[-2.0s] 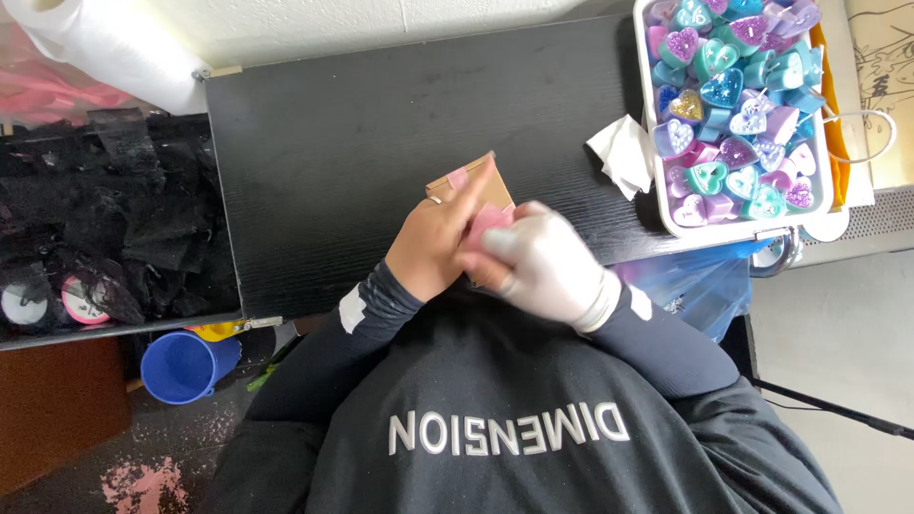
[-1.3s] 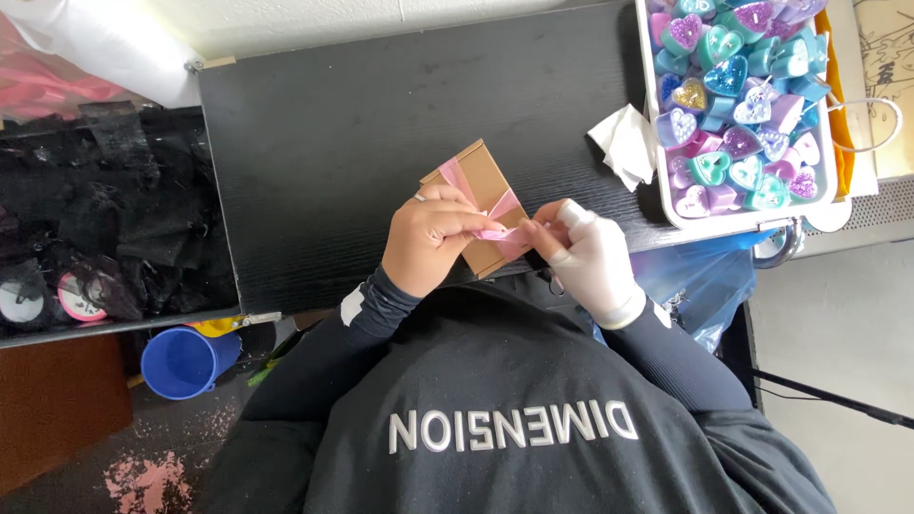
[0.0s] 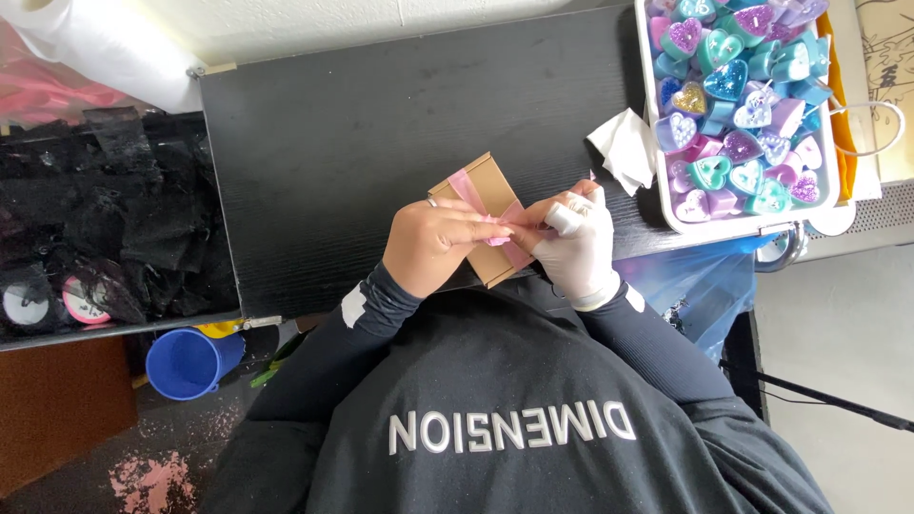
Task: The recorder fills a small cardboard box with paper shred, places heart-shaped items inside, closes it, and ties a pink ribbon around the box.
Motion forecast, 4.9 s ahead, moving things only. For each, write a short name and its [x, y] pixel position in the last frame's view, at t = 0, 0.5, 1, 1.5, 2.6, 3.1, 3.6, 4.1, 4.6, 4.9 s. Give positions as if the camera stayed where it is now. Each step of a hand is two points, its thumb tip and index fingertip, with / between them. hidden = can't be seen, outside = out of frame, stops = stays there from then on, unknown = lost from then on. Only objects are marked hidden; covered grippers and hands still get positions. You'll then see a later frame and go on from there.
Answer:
closed small cardboard box: [484, 220] [481, 223] [482, 230] [485, 235] [482, 244] [482, 242] stops
pink ribbon: [498, 234] [490, 238] [487, 239] [486, 248] [484, 253] [489, 252] stops
left hand: [490, 236]/[504, 226] [489, 236]/[498, 229] [490, 242]/[487, 206] [491, 254]/[489, 229] [478, 256]/[471, 216] [449, 258]/[435, 231] [453, 263]/[440, 240] [439, 265]/[419, 249] [442, 254]/[426, 240] [439, 229]/[424, 204]
right hand: [504, 231]/[524, 224] [500, 237]/[526, 229] [492, 248]/[504, 235] [496, 248]/[502, 236] [503, 252]/[511, 240] [534, 243]/[537, 236] [518, 244]/[529, 246] [559, 223]/[555, 233] [568, 214]/[561, 202] [480, 314]/[524, 214]

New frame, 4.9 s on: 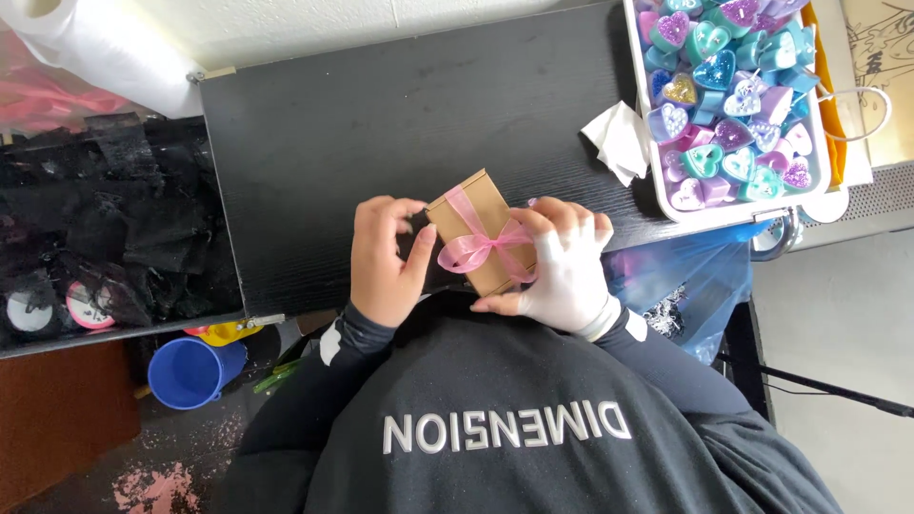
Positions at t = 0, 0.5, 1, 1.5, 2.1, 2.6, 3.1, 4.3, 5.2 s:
closed small cardboard box: [483, 236] [435, 244] [288, 83] [280, 35] [295, 34] stops
pink ribbon: [486, 244] [438, 246] [269, 79] [266, 30] [298, 31] stops
open small cardboard box: hidden hidden hidden hidden hidden hidden hidden [575, 304] [514, 210]
left hand: [434, 229]/[418, 205] [425, 292]/[399, 200] [283, 138]/[207, 49] [281, 89]/[228, 6] [380, 266]/[376, 239] [451, 236]/[460, 238] [456, 232]/[461, 234] [456, 250]/[457, 260] [518, 299]/[455, 255]
right hand: [478, 312]/[517, 211] [480, 296]/[470, 204] [508, 216]/[509, 170] [496, 219]/[496, 188] [506, 211]/[499, 210] [560, 302]/[555, 292] [557, 294]/[550, 288] [633, 321]/[633, 310] [557, 234]/[554, 212]

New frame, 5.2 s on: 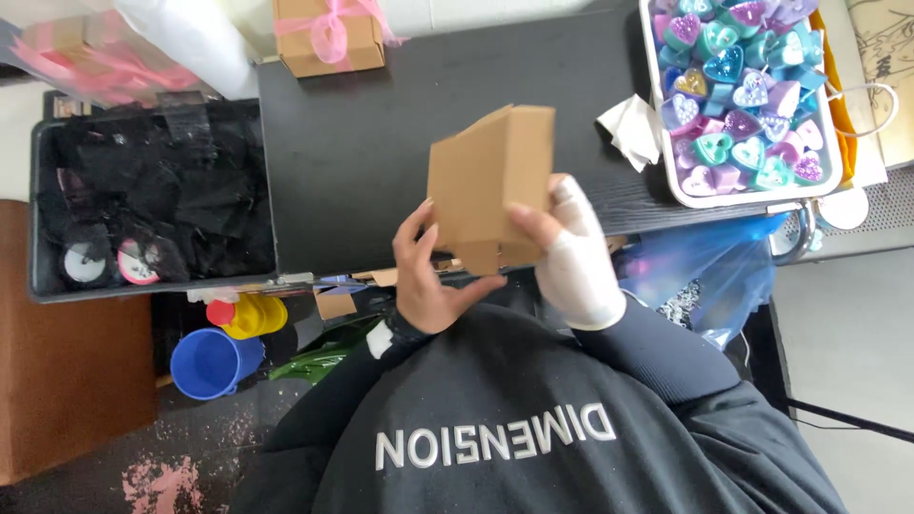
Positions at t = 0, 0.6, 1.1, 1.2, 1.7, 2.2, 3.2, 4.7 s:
open small cardboard box: [490, 186] [458, 167] [469, 144] [464, 136] [490, 136] stops
handful of black and white paper shred: hidden hidden hidden hidden hidden hidden [654, 269] [770, 250]
blue plastic bag of paper shred: [693, 274] [693, 274] [693, 274] [693, 274] [659, 269] [639, 271] [645, 266] [626, 264]
left hand: [493, 276]/[431, 223] [427, 161]/[367, 113] [496, 237]/[483, 171] [490, 224]/[476, 156] [572, 317]/[590, 309] [572, 281]/[581, 270] [580, 278]/[593, 257] [545, 280]/[543, 282]
right hand: [528, 207]/[529, 190] [495, 264]/[490, 248] [548, 248]/[554, 231] [623, 243]/[632, 241] [577, 334]/[600, 284] [597, 307]/[588, 295] [643, 275]/[651, 255] [789, 251]/[751, 243]

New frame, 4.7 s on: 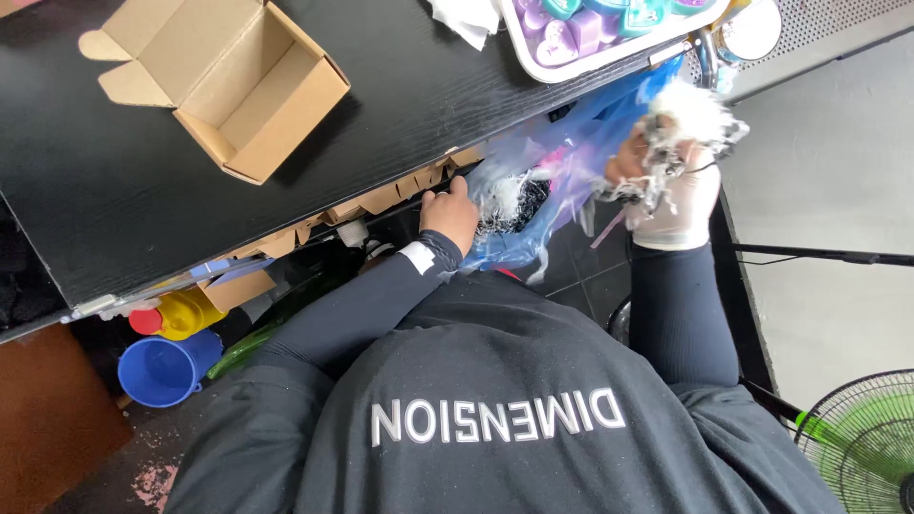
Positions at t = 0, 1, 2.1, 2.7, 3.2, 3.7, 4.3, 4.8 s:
handful of black and white paper shred: [677, 140] [632, 176] [397, 268] [284, 229] [262, 241] [322, 179] [330, 193] [290, 198]
blue plastic bag of paper shred: [543, 178] [559, 178] [556, 206] stops
left hand: [459, 218]/[458, 220] [531, 207]/[543, 204] [342, 216]/[424, 173] [249, 204]/[265, 217] [180, 206]/[224, 97] [294, 178]/[349, 156] [245, 175]/[345, 135] [338, 182]/[376, 139]
right hand: [698, 138]/[655, 135] [648, 193]/[614, 174] [405, 257]/[385, 239] [351, 356]/[281, 309] [308, 255]/[237, 199] [306, 218]/[249, 128] [334, 197]/[262, 136] [298, 226]/[242, 163]

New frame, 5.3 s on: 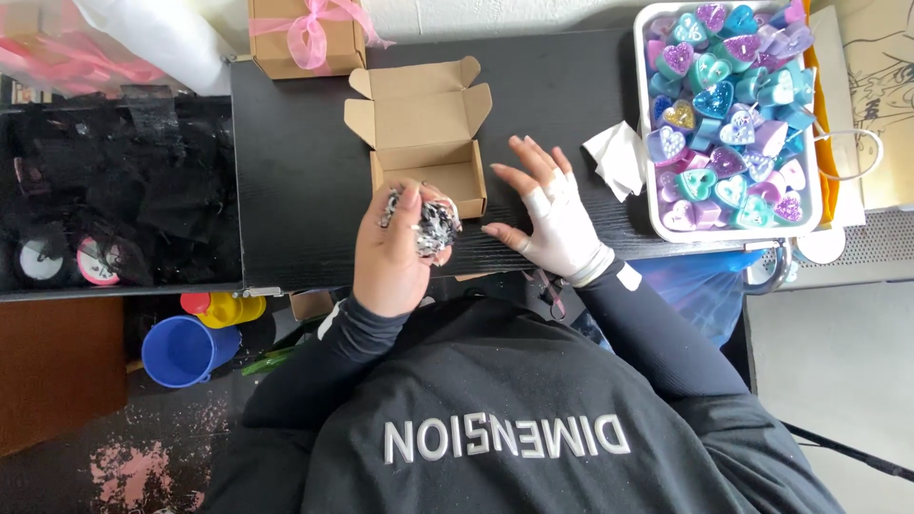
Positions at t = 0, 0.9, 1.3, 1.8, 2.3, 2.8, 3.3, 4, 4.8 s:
open small cardboard box: [421, 143] [494, 188] [504, 200] [502, 206] [513, 205] [509, 202] [519, 203] [519, 203] [519, 191]
handful of black and white paper shred: [427, 223] [497, 247] [485, 245] [494, 255] [505, 253] [499, 252] [512, 255] [514, 253] [516, 241]
left hand: [407, 191]/[423, 200] [499, 284]/[527, 214] [490, 276]/[475, 261] [491, 313]/[485, 266] [492, 308]/[482, 268] [499, 316]/[479, 274] [491, 296]/[484, 261] [499, 308]/[497, 266] [525, 306]/[529, 273]
right hand: [487, 232]/[498, 172] [530, 292]/[537, 262] [500, 303]/[500, 270] [512, 331]/[505, 259] [526, 319]/[527, 257] [512, 328]/[509, 262] [532, 314]/[537, 248] [540, 308]/[558, 248] [536, 297]/[545, 272]

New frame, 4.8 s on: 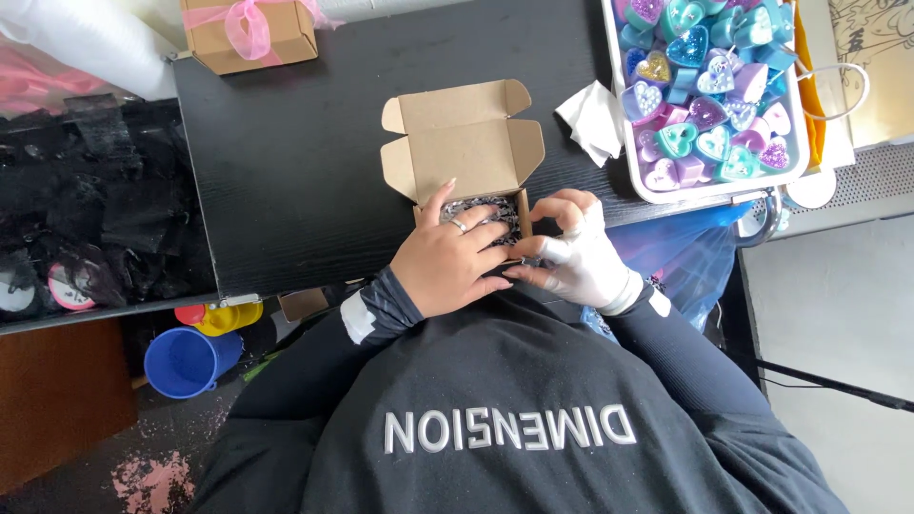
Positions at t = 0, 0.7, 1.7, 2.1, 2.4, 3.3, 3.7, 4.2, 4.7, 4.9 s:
open small cardboard box: [464, 171] [469, 178] [472, 179] [473, 178] [475, 178] [465, 179] [478, 178] stops
handful of black and white paper shred: [488, 220] [483, 223] [486, 225] [490, 224] [493, 220] [471, 227] [488, 230] stops
left hand: [504, 286]/[505, 251] [498, 276]/[502, 257] [500, 272]/[499, 233] [500, 273]/[496, 251] [499, 270]/[502, 247] [458, 275]/[446, 258] [473, 272]/[477, 243] stops
right hand: [514, 276]/[519, 250] [500, 221]/[516, 207] [502, 299]/[514, 252] [506, 277]/[523, 251] [504, 273]/[520, 249] [494, 282]/[493, 237] [510, 284]/[523, 257] [515, 281]/[542, 247] [496, 263]/[504, 231] [491, 270]/[499, 230]

